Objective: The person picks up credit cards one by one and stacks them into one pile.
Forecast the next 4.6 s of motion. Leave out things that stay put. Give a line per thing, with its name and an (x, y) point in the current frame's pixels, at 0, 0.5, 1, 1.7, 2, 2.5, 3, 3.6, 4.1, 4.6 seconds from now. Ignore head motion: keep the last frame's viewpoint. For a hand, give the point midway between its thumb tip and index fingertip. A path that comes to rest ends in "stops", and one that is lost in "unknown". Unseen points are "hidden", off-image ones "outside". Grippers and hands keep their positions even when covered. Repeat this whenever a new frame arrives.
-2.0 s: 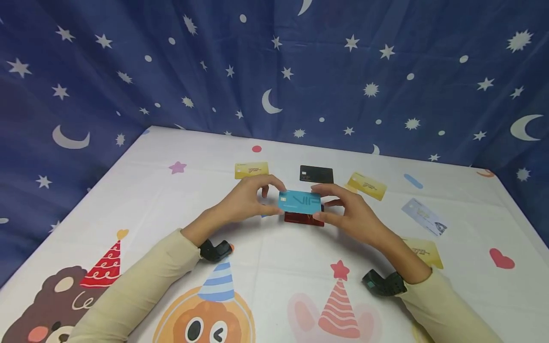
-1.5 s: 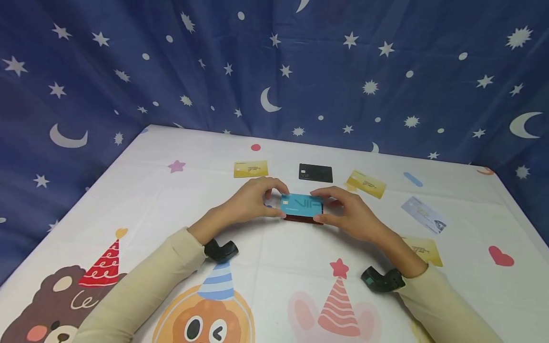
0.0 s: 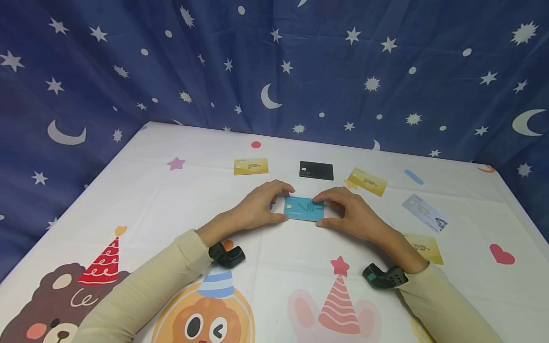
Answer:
left hand: (290, 205) (290, 205) (291, 205) (291, 205) (289, 203) (259, 179) (241, 166) (239, 164) (240, 166) (243, 167)
right hand: (314, 214) (314, 214) (315, 214) (315, 213) (314, 212) (309, 199) (284, 182) (269, 170) stops

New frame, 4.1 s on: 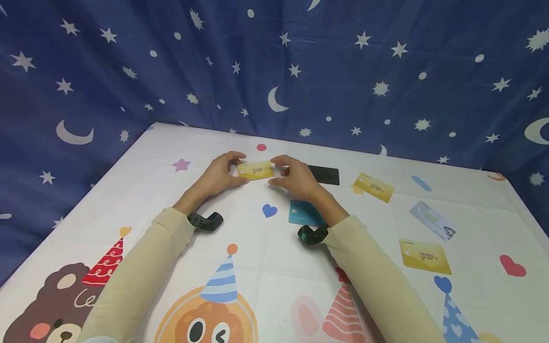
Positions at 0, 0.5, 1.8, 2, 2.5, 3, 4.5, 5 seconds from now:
gold card: (256, 171) (259, 171) (267, 169) (270, 170) (288, 179) (297, 193) (308, 211) (309, 212)
left hand: (245, 168) (248, 170) (250, 166) (254, 166) (272, 175) (280, 188) (295, 208) (295, 210)
right hand: (270, 171) (271, 171) (279, 169) (283, 171) (302, 181) (311, 194) (320, 215) (320, 217)

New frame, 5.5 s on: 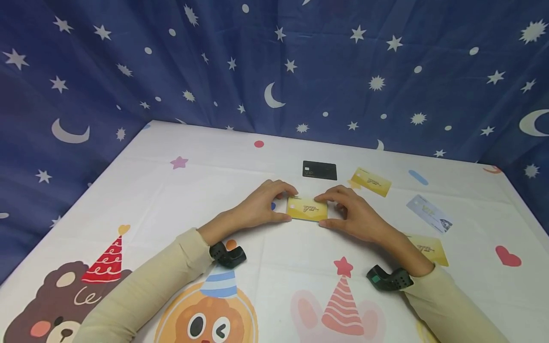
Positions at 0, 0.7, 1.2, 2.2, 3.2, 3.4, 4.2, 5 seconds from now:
left hand: (293, 207) (292, 206) (292, 206) (292, 206) (291, 204) (291, 203) (292, 183) (304, 164)
right hand: (317, 213) (317, 214) (317, 214) (319, 215) (319, 214) (318, 214) (322, 190) (327, 162)

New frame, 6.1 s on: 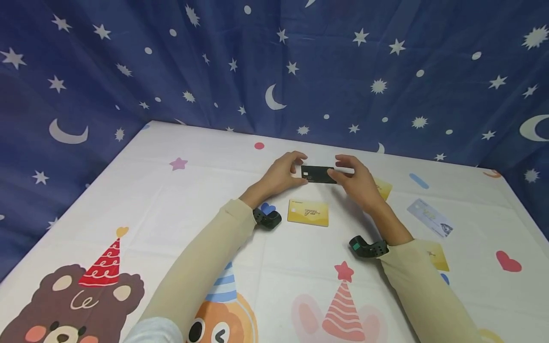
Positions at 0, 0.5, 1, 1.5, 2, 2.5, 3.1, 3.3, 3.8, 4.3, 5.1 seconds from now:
black VIP card: (319, 174) (316, 175) (315, 174) (315, 174) (311, 175) (309, 175) (311, 171) (311, 171) (313, 167) (316, 172) (315, 191)
left hand: (306, 169) (305, 170) (305, 171) (304, 171) (304, 172) (306, 172) (307, 169) (308, 170) (303, 165) (298, 169) (295, 189)
right hand: (331, 163) (331, 162) (332, 161) (332, 161) (331, 160) (328, 163) (322, 171) (322, 171) (325, 167) (328, 171) (329, 192)

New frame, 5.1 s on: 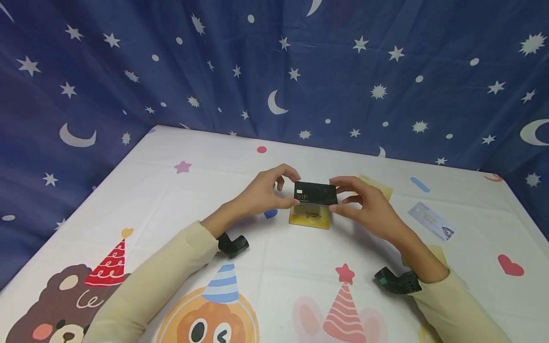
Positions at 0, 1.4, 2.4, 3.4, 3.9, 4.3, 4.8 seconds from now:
black VIP card: (316, 193) (310, 212) stops
left hand: (297, 191) (296, 209) stops
right hand: (330, 194) (321, 218) stops

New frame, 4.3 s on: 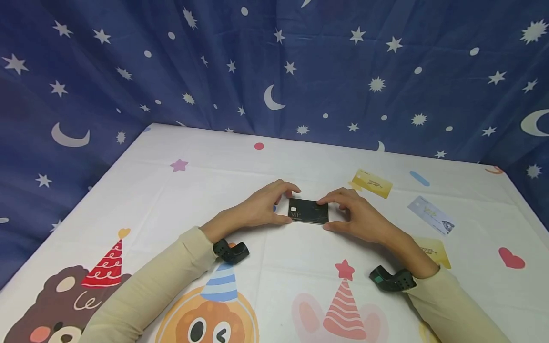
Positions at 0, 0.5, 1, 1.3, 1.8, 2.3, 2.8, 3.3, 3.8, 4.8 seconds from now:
left hand: (294, 207) (295, 207) (301, 195) (297, 197) (298, 199) (299, 198) (316, 186) (335, 176) (344, 173) (355, 176)
right hand: (321, 216) (321, 215) (332, 205) (329, 208) (326, 210) (329, 208) (346, 196) (371, 185) (388, 183) (382, 186)

